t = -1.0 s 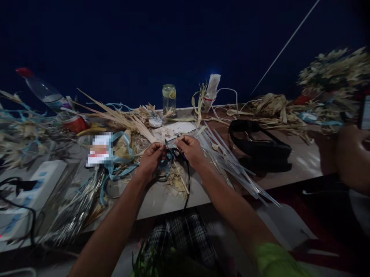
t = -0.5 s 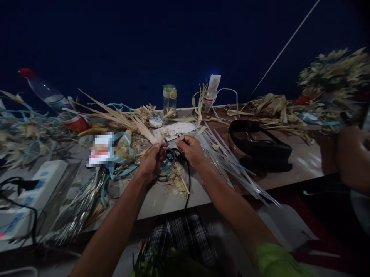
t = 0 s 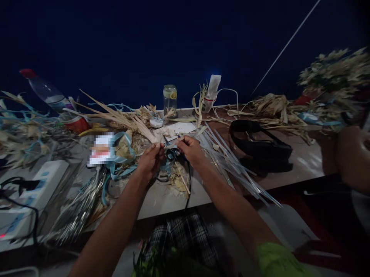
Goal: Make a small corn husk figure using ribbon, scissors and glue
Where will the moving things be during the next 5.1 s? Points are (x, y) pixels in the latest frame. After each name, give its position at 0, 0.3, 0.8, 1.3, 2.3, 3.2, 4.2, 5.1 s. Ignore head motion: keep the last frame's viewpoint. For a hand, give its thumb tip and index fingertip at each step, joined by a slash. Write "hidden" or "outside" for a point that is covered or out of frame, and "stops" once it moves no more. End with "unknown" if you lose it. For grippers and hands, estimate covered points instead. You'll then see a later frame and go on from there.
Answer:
thin stem with corn husk tip: (169, 143) (170, 143) (170, 143) (172, 144) (173, 144) (163, 145) (161, 145) (165, 143)
left hand: (163, 145)/(164, 147) (166, 147)/(165, 147) (166, 147)/(164, 142) (170, 151)/(169, 146) (170, 151)/(168, 150) (161, 147)/(159, 145) (160, 146)/(157, 144) (163, 147)/(163, 146)
right hand: (176, 141)/(178, 146) (176, 141)/(178, 145) (176, 141)/(178, 145) (177, 142)/(178, 146) (181, 136)/(181, 142) (179, 143)/(178, 145) (179, 151)/(176, 151) (170, 137)/(166, 134)

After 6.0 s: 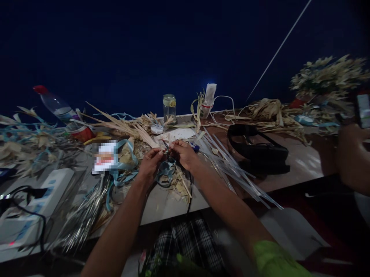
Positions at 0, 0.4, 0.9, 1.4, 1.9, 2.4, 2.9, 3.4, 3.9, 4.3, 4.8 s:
right hand: (170, 145)/(173, 144) (166, 146)/(169, 146) (169, 146)/(172, 147) (169, 143)/(170, 145) (169, 143)/(170, 146) (169, 145)/(171, 149) (169, 145)/(172, 151) (172, 142)/(174, 148) (185, 134)/(185, 136) (180, 147)/(179, 149) (170, 154)/(170, 153)

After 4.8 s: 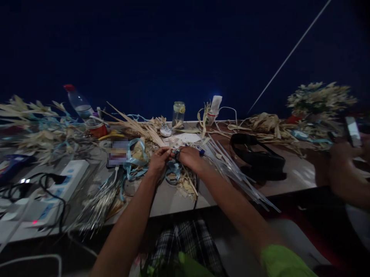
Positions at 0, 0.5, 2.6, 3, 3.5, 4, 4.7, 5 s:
light blue ribbon strip: (173, 168) hidden hidden (174, 165) (173, 167) (178, 158) (175, 162) (174, 166)
black-handled scissors: (180, 156) (180, 156) (180, 156) (180, 156) (177, 153) (190, 150) (206, 130) (203, 128)
right hand: (179, 154)/(178, 153) (125, 155)/(121, 148) (134, 118)/(134, 111) (190, 146)/(186, 144) (180, 157)/(179, 151) (185, 150)/(183, 147) (205, 128)/(203, 124) (203, 133)/(201, 128)

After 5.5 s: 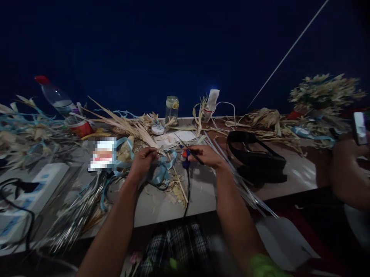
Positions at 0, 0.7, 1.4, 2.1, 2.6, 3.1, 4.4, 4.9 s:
black-handled scissors: (188, 148) (188, 158) (187, 159) (187, 151) (175, 151) (172, 152) (174, 160) (174, 160)
blue hot glue gun: (186, 155) (186, 155) (186, 155) (186, 155) (186, 155) (186, 155) (189, 154) (193, 149)
left hand: (157, 152)/(158, 152) (157, 155)/(159, 153) (157, 156)/(160, 155) (157, 152)/(158, 152) (152, 146)/(152, 147) (152, 147)/(151, 147) (157, 151)/(155, 149) (157, 151)/(156, 150)
right hand: (187, 159)/(182, 150) (188, 168)/(181, 162) (188, 170)/(182, 163) (188, 161)/(184, 155) (171, 160)/(170, 153) (169, 160)/(172, 152) (191, 154)/(195, 162) (190, 150)/(191, 156)

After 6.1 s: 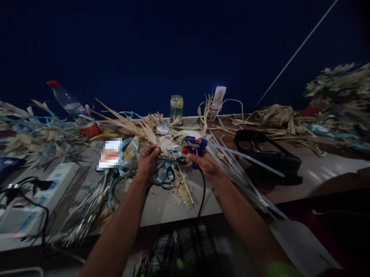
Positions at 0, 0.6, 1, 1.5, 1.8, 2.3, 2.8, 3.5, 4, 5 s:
blue hot glue gun: (195, 145) (192, 150) (192, 150) (192, 150) (193, 150) (194, 149) (204, 145) (198, 149) (196, 150) (189, 151)
right hand: (188, 155)/(183, 151) (183, 158)/(180, 157) (182, 159)/(180, 158) (182, 159)/(181, 159) (183, 158)/(181, 158) (184, 157)/(181, 155) (196, 145)/(191, 147) (195, 145)/(194, 147) (193, 147)/(192, 148) (189, 155)/(185, 152)

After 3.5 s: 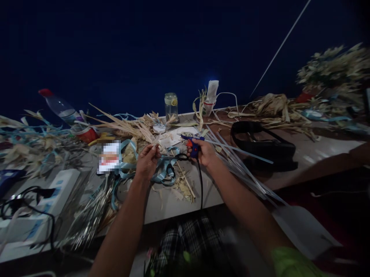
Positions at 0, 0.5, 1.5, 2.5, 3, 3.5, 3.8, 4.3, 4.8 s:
blue hot glue gun: (194, 144) (193, 145) (186, 147) stops
right hand: (192, 141)/(191, 143) (190, 143)/(189, 144) (187, 151)/(183, 149) (168, 146)/(164, 142) (162, 149)/(158, 147) (161, 151)/(155, 146) (162, 151)/(154, 148) (162, 152)/(157, 146) (164, 153)/(157, 147)

